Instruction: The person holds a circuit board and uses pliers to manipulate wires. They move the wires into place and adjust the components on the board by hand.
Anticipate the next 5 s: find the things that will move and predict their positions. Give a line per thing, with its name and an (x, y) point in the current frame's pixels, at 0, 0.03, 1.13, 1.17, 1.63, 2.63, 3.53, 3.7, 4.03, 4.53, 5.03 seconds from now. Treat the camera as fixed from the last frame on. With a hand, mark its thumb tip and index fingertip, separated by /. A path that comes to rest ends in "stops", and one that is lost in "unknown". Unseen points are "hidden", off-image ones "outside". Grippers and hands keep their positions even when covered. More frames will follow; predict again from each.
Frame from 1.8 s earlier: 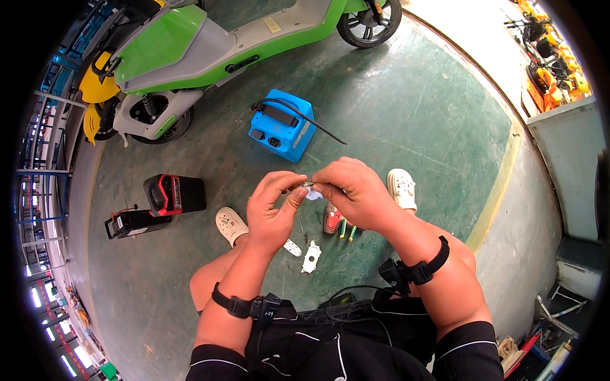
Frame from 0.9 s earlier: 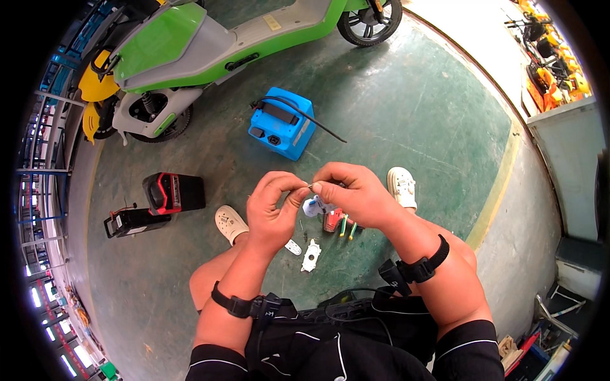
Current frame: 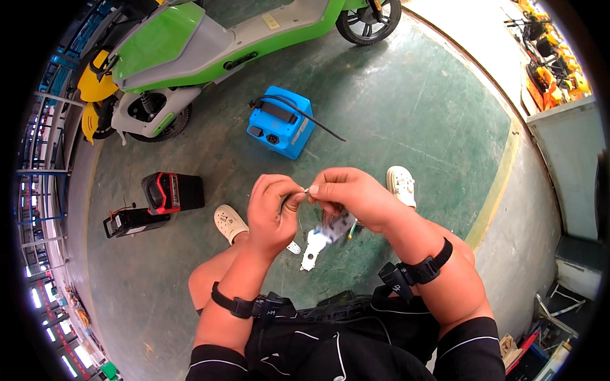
white circuit board with wires: (335, 227) (329, 224) (328, 236) (328, 238) (333, 236) (325, 238) (327, 224) (323, 198) (328, 157) (319, 186) (322, 232)
left hand: (303, 193)/(297, 191) (303, 192)/(296, 190) (302, 195)/(296, 194) (302, 195)/(296, 195) (300, 196)/(293, 195) (298, 197)/(292, 197) (299, 195)/(292, 195) (295, 188)/(291, 189) (293, 186)/(296, 189) (294, 193)/(293, 195) (301, 201)/(296, 201)
right hand: (314, 193)/(313, 198) (312, 195)/(313, 196) (311, 197)/(314, 201) (311, 197)/(314, 203) (309, 197)/(310, 200) (310, 204)/(310, 198) (308, 213)/(307, 193) (311, 199)/(308, 179) (309, 192)/(309, 185) (306, 202)/(310, 198) (307, 202)/(306, 208)

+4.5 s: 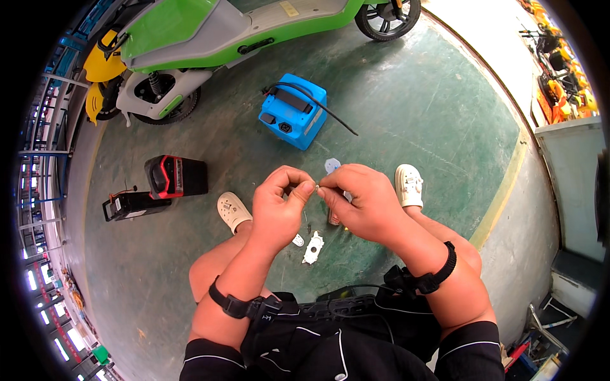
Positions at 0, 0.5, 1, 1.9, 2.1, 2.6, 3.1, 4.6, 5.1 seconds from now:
white circuit board with wires: (338, 179) (340, 228) (340, 218) (334, 232) (332, 236) (338, 217) (326, 197) (340, 234) (340, 239)
left hand: (311, 185)/(309, 187) (319, 193)/(314, 194) (318, 187)/(319, 180) (317, 189)/(317, 184) (317, 190)/(316, 188) (313, 183)/(311, 179) (311, 180)/(308, 176) (312, 187)/(310, 186) (308, 182)/(309, 178)
right hand: (324, 195)/(328, 191) (327, 196)/(324, 202) (326, 189)/(326, 195) (330, 187)/(326, 199) (329, 190)/(326, 202) (320, 192)/(319, 190) (326, 189)/(328, 183) (322, 194)/(323, 203) (322, 187)/(321, 199)

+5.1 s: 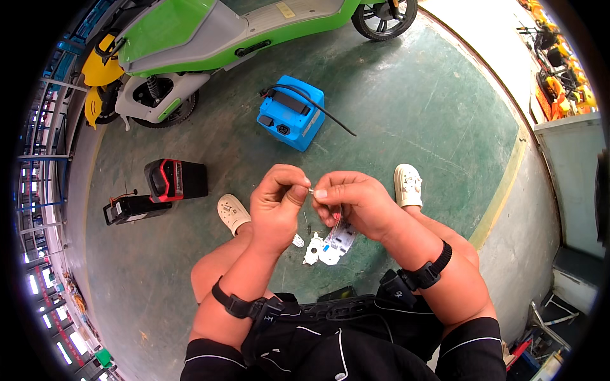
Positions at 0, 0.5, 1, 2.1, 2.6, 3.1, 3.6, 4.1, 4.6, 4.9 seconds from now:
white circuit board with wires: (338, 240) (343, 210) (344, 211) (336, 187) (337, 192) (332, 193) (331, 194) (331, 192) stops
left hand: (307, 184)/(308, 180) (296, 176)/(303, 166) (302, 176)/(307, 177) (300, 162)/(301, 203) (303, 166)/(323, 178) (305, 170)/(322, 166) (302, 168)/(318, 164) (304, 169)/(320, 164) (307, 170)/(321, 165) (308, 172)/(323, 167)
right hand: (320, 189)/(320, 200) (328, 175)/(329, 179) (334, 181)/(334, 184) (337, 181)/(342, 178) (338, 177)/(340, 177) (330, 175)/(333, 180) (330, 172)/(334, 177) (332, 171)/(335, 176) (334, 171)/(340, 176) (337, 173)/(340, 177)

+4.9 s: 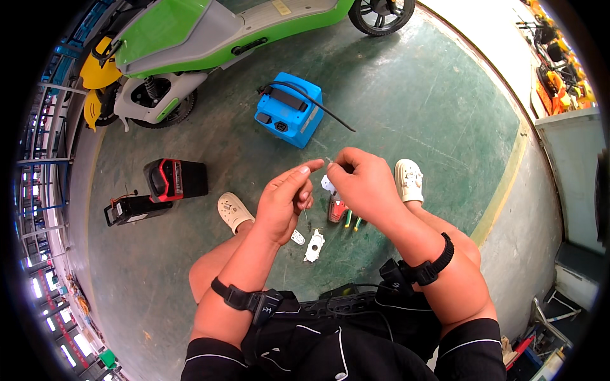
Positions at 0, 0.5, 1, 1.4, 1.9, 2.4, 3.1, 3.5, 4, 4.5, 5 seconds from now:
white circuit board with wires: (332, 187) (335, 185) (330, 188) (327, 190) (324, 190) (321, 190) (339, 188) (339, 189) (339, 191) (341, 192) (344, 190)
left hand: (304, 169)/(320, 164) (305, 170)/(321, 167) (311, 174)/(316, 169) (312, 178)/(314, 173) (313, 182)/(313, 180) (306, 193)/(306, 187) (297, 175)/(314, 179) (299, 174)/(313, 176) (303, 176)/(316, 175) (307, 176)/(318, 176) (308, 177)/(321, 175)
right hand: (333, 170)/(337, 174) (334, 163)/(337, 170) (327, 168)/(330, 171) (325, 171)/(329, 175) (323, 174)/(327, 177) (323, 177)/(326, 181) (318, 191)/(318, 180) (319, 190)/(318, 176) (321, 188)/(321, 178) (322, 187)/(323, 180) (325, 185)/(326, 177)

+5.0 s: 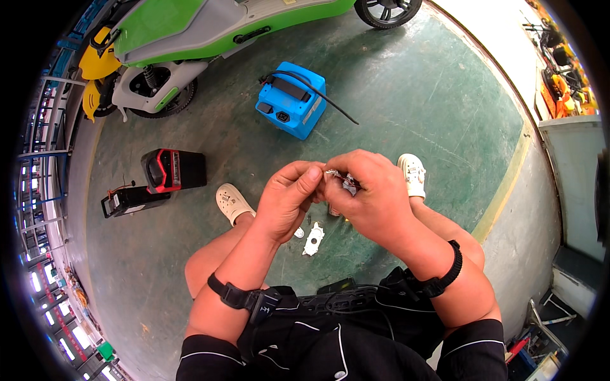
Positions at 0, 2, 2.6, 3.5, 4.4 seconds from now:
left hand: (311, 170)/(325, 168) (301, 177)/(321, 186) stops
right hand: (329, 178)/(330, 170) (325, 192)/(325, 179) (329, 190)/(328, 179) (338, 183)/(337, 175) (332, 186)/(334, 174)

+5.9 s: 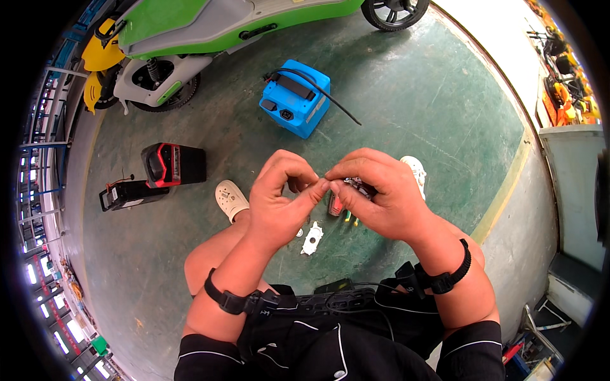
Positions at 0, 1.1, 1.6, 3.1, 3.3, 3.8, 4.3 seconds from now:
white circuit board with wires: (356, 186) hidden hidden (363, 255) (338, 280) (341, 283) (345, 280)
left hand: (327, 186)/(314, 182) (316, 194)/(316, 193) (317, 200)/(315, 199) (246, 282)/(306, 294) (328, 295)/(341, 265) (329, 302)/(344, 269) (328, 292)/(350, 288)
right hand: (339, 190)/(336, 178) (339, 202)/(338, 197) (338, 204)/(338, 201) (334, 265)/(331, 254) (319, 295)/(308, 284) (319, 294)/(312, 287) (329, 287)/(322, 284)

